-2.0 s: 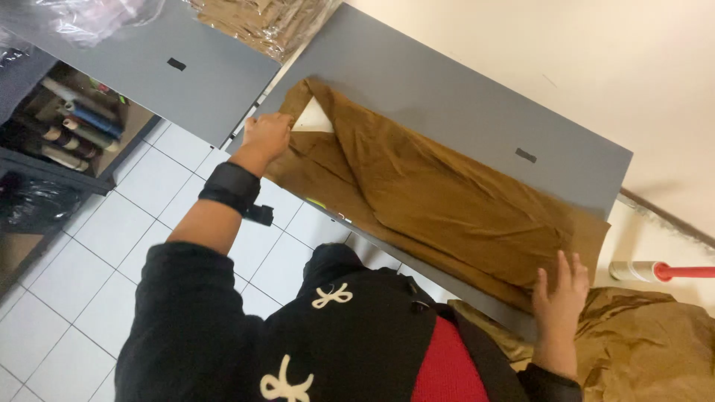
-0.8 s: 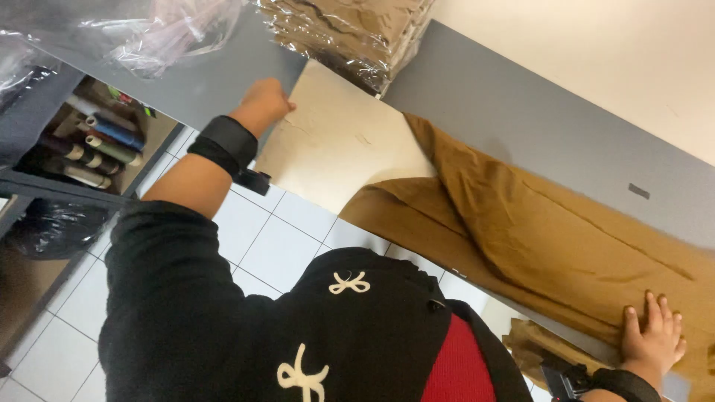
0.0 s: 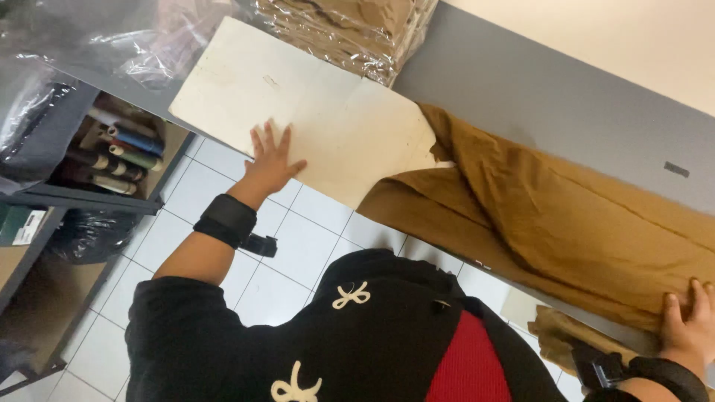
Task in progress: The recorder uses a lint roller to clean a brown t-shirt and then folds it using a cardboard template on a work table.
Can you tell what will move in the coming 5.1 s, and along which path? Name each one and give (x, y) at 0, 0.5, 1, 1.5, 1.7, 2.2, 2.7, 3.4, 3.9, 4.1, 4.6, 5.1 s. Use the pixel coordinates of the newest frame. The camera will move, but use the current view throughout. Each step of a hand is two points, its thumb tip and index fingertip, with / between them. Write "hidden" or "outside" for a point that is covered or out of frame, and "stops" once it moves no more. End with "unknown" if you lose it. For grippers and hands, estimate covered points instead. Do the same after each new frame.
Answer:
brown t-shirt: (564, 223) (556, 226) (547, 244) (515, 249) (519, 252) (520, 255) (539, 272) (547, 282) (567, 282) (564, 283) (536, 252) (525, 259)
white cardboard folding template: (307, 117) (249, 94) (285, 85) (355, 135) stops
left hand: (307, 165)/(287, 125) (240, 129)/(221, 94) (289, 177)/(286, 154) (404, 226)/(396, 192) (409, 233)/(399, 199) (435, 209)/(441, 178) (442, 220)/(447, 203) (467, 168)/(468, 155) (458, 168)/(460, 158) (445, 176)/(461, 159) (466, 229)/(482, 190) (455, 208)/(453, 165)
right hand: (670, 299)/(695, 290) (659, 296)/(683, 285) (660, 310)/(678, 302) (666, 333)/(679, 347) (668, 338)/(679, 352) (648, 368)/(647, 368) (659, 383)/(682, 379) (668, 375)/(693, 386) outside (705, 379)/outside outside/(668, 372) (680, 370)/(670, 351)

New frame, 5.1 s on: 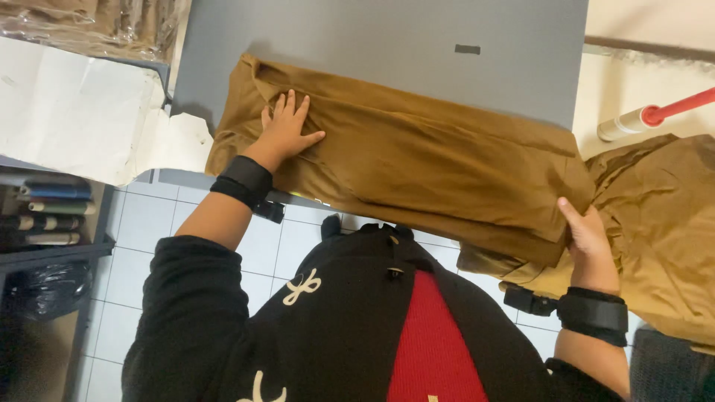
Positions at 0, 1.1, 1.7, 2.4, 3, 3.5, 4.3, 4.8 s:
brown t-shirt: (402, 156) (406, 162) (411, 164) (423, 161) (426, 147) (428, 136) (377, 128) (380, 132)
left hand: (322, 135)/(306, 95) (263, 71)/(270, 62) (268, 49)/(292, 39) (309, 114)/(304, 71) (354, 176)/(351, 128) (356, 149)/(348, 117) (364, 157)/(355, 122) (366, 162)/(358, 123)
right hand: (564, 199)/(561, 187) (555, 222)/(581, 218) (558, 227)/(581, 222) (573, 226)/(612, 216) (590, 202)/(634, 172) (612, 165)/(646, 141) (415, 178)/(422, 123) (444, 224)/(454, 183)

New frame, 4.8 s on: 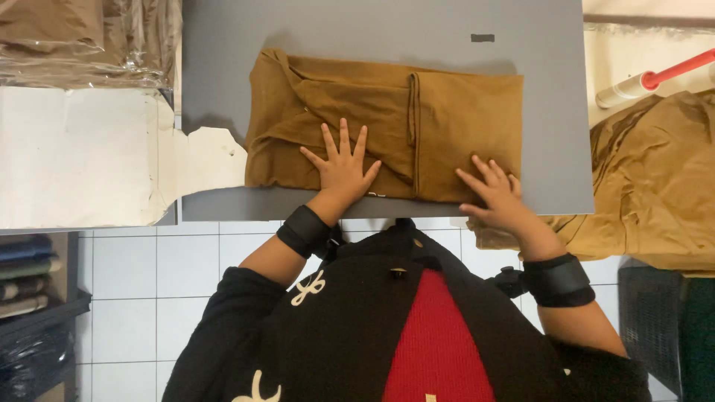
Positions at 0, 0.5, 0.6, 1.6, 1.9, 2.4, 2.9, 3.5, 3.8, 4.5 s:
brown t-shirt: (385, 132) (384, 131) (386, 131) (433, 123) (416, 109) (364, 111) (347, 106) (333, 124) (332, 123) (345, 129)
white cardboard folding template: (92, 156) (92, 156) (92, 156) (92, 156) (92, 156) (92, 156) (92, 156) (92, 156) (92, 156) (77, 168)
left hand: (378, 164)/(363, 127) (373, 162)/(358, 126) (372, 162)/(357, 126) (346, 156)/(341, 131) (348, 143)/(344, 117) (307, 139)/(299, 116) (305, 145)/(301, 121) (290, 179)/(264, 171) (290, 179)/(274, 181) (253, 180)/(238, 162)
right hand: (464, 210)/(466, 168) (505, 146)/(510, 137) (505, 144)/(503, 135) (544, 77)/(557, 28) (489, 55)/(481, 33) (343, 84)/(338, 52) (406, 185)/(377, 127) (387, 197)/(366, 151) (332, 211)/(307, 164) (335, 193)/(332, 185)

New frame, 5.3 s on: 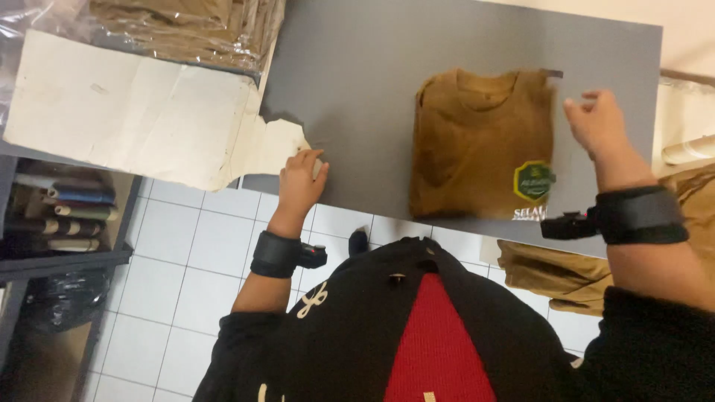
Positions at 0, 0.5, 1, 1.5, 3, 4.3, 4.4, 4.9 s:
brown t-shirt: (484, 145) (480, 157) (459, 156) (473, 174) (480, 175) (475, 162) (474, 164) (495, 159)
left hand: (326, 169)/(320, 155) (407, 204)/(406, 192) (401, 207)/(393, 201) (415, 230)/(407, 223) (425, 239)/(413, 233) (433, 101)/(422, 99) (432, 97)/(424, 93) (446, 102)/(440, 79)
right hand: (564, 109)/(581, 100) (528, 219)/(542, 211) (520, 214)/(527, 203) (483, 147)/(479, 135) (420, 109)/(423, 115) (535, 127)/(546, 125) (543, 124)/(552, 124) (532, 162)/(551, 124)

